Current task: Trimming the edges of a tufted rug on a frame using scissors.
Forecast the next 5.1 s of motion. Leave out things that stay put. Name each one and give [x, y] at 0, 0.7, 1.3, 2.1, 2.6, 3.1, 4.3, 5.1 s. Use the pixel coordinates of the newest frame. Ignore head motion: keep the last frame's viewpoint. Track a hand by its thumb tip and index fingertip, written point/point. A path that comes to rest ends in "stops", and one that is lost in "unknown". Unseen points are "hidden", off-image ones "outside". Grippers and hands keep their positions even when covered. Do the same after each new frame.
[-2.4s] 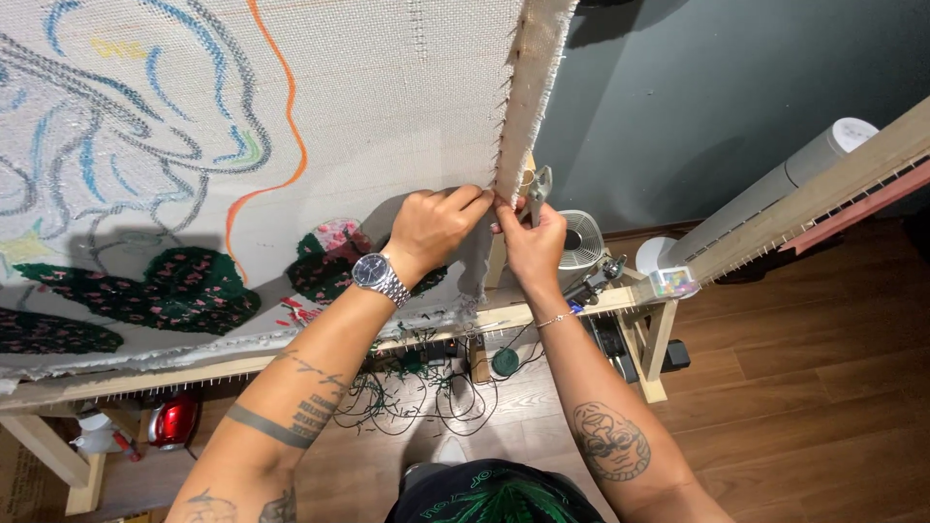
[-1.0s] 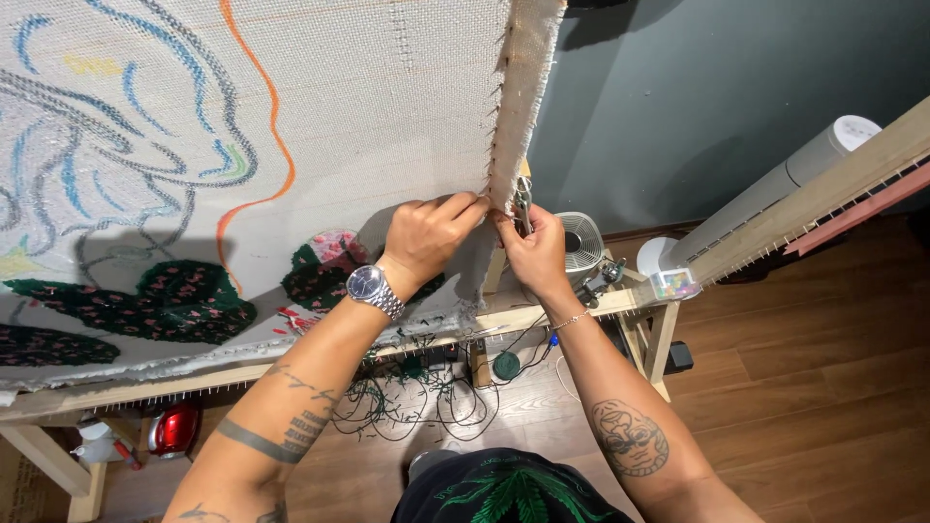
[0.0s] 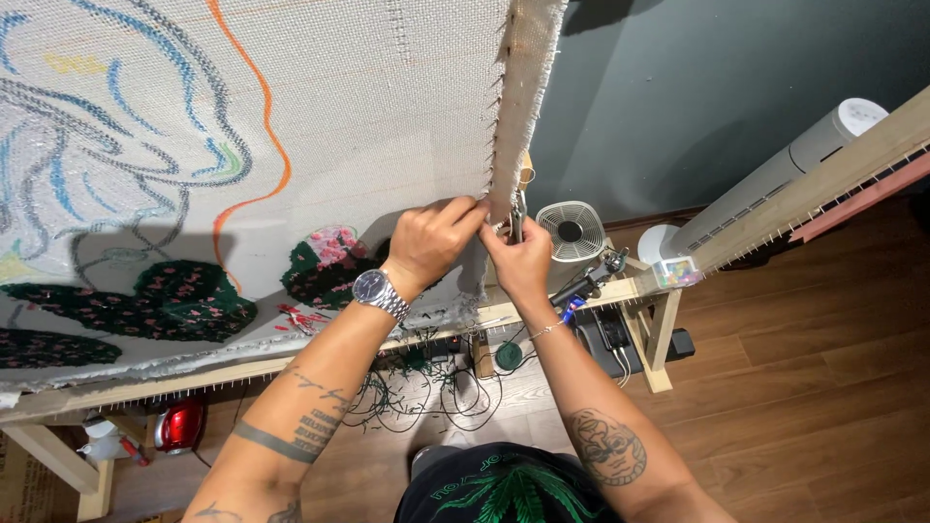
silver metal pliers: [517, 216] [515, 224] [520, 219] [525, 208] [524, 211] [513, 223] [519, 219] [506, 238]
left hand: [468, 226]/[483, 206] [472, 224]/[486, 206] [474, 222]/[482, 206] [472, 223]/[484, 205] [464, 233]/[482, 213] [470, 231]/[480, 217] [452, 244]/[463, 230] [471, 239]/[472, 234]

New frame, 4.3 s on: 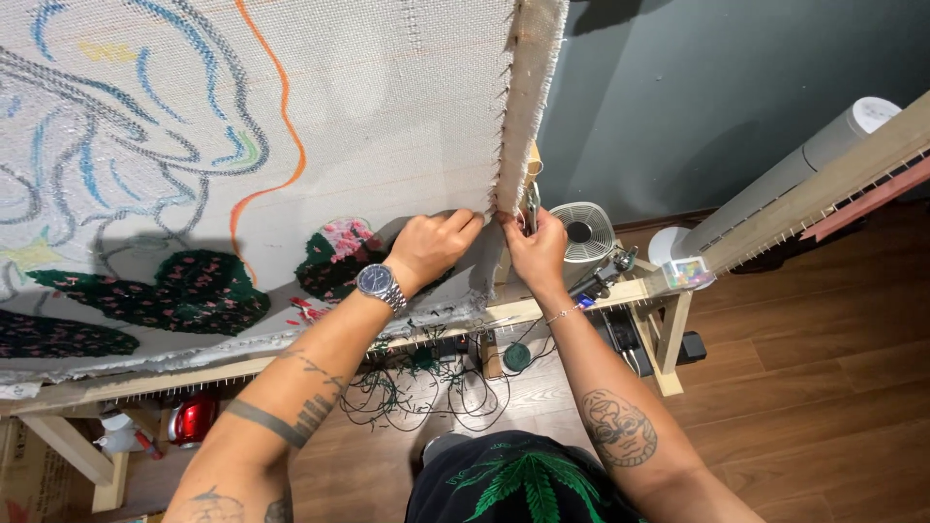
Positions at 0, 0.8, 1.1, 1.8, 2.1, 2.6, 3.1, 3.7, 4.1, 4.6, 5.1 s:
silver metal pliers: [530, 211] [518, 230] [525, 228] [525, 229] [515, 235] [523, 236] [519, 235] [511, 246] [520, 248] [521, 242] [507, 252]
left hand: [464, 234]/[475, 220] [482, 230]/[484, 225] [481, 230]/[486, 220] [478, 238]/[490, 221] [479, 239]/[486, 227] [481, 237]/[490, 222] [459, 254]/[480, 235] [478, 247]/[486, 237] [479, 247]/[487, 237] [473, 248]/[490, 233] [475, 253]/[488, 240]
right hand: [504, 216]/[510, 218] [496, 234]/[497, 232] [502, 229]/[502, 226] [503, 230]/[510, 228] [494, 239]/[502, 236] [503, 237]/[509, 241] [503, 236]/[514, 239] [491, 246]/[500, 245] [501, 247]/[502, 246] [504, 243]/[506, 242] [488, 256]/[498, 252]

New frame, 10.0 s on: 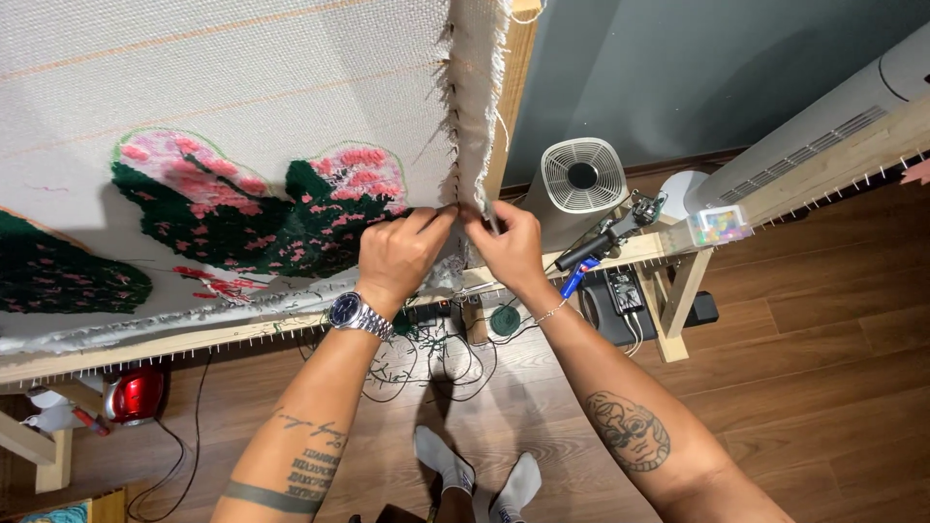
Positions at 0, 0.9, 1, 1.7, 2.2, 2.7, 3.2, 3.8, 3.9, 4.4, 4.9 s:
silver metal pliers: [493, 221] [480, 230] [482, 227] [492, 217] [484, 232] [491, 223] [494, 225] [483, 242] [485, 240] [491, 231] [501, 236]
left hand: [441, 227]/[450, 212] [451, 223]/[449, 216] [451, 223]/[447, 219] [431, 231]/[443, 215] [443, 232]/[452, 218] [443, 231]/[449, 223] [431, 245]/[447, 225] [447, 239]/[447, 239] [447, 240]/[449, 235] [442, 240]/[453, 225] [442, 245]/[454, 230]
right hand: [467, 217]/[469, 211] [465, 230]/[473, 224] [467, 230]/[479, 230] [473, 219]/[476, 217] [464, 234]/[470, 220] [474, 234]/[477, 230] [470, 225]/[483, 224] [467, 248]/[474, 242] [469, 245]/[476, 242] [472, 235]/[473, 228] [474, 242]/[482, 238]

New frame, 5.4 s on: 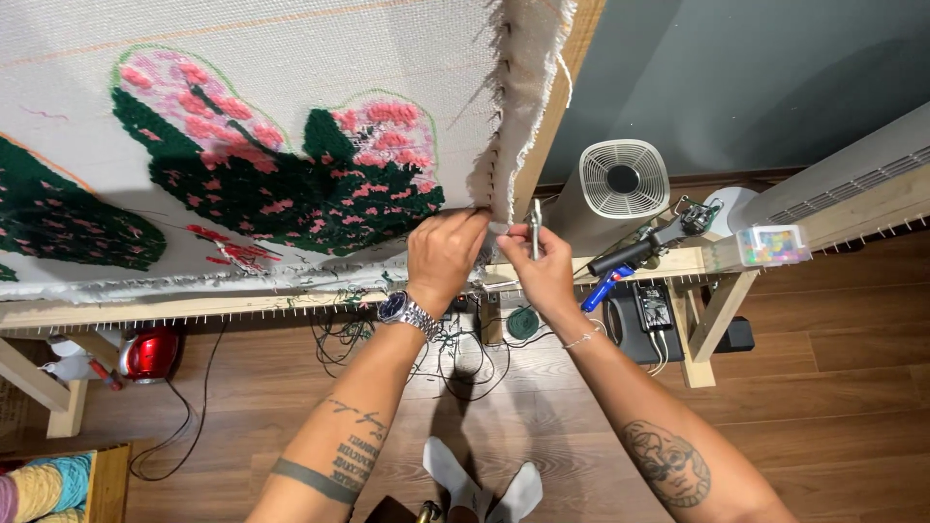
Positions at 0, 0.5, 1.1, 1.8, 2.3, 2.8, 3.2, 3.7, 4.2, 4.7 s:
silver metal pliers: [535, 232] [515, 236] [508, 239] [520, 233] [517, 231] [511, 241] [512, 243] [516, 241] [515, 243] [526, 243]
left hand: [484, 228]/[484, 220] [480, 230]/[483, 222] [477, 234]/[485, 218] [472, 230]/[483, 217] [442, 239]/[474, 219] [462, 238]/[477, 221] [471, 235]/[479, 224] [470, 231]/[479, 224] [458, 239]/[474, 225] [472, 231]/[471, 225]

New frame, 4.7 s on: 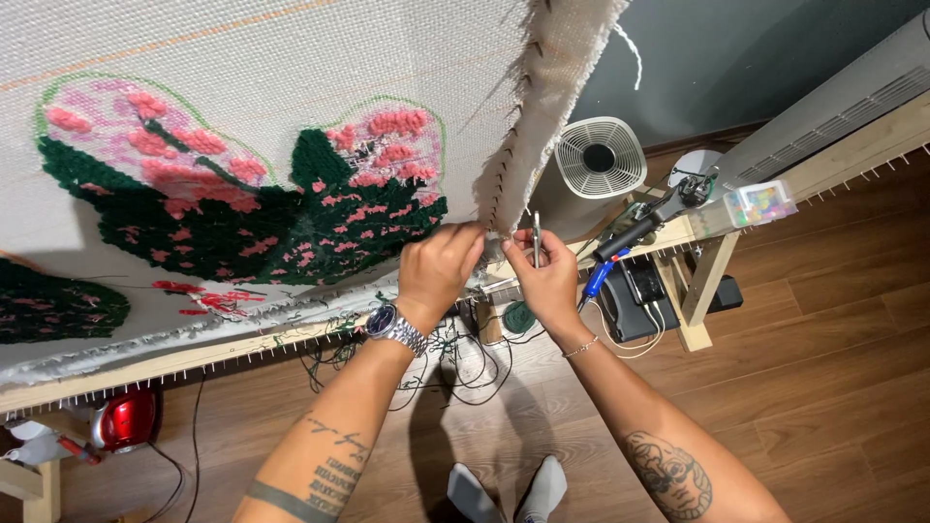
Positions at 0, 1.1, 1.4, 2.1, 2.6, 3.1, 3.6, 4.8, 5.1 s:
silver metal pliers: [536, 241] [526, 234] [534, 247] [489, 268] [489, 268] [487, 268] [489, 267] [507, 257] [499, 267]
right hand: [506, 245]/[513, 238] [499, 232]/[502, 225] [525, 262]/[536, 253] [493, 264]/[473, 273] [493, 260]/[475, 272] [491, 260]/[471, 274] [492, 259]/[478, 273] [503, 253]/[505, 279] [504, 260]/[488, 278]

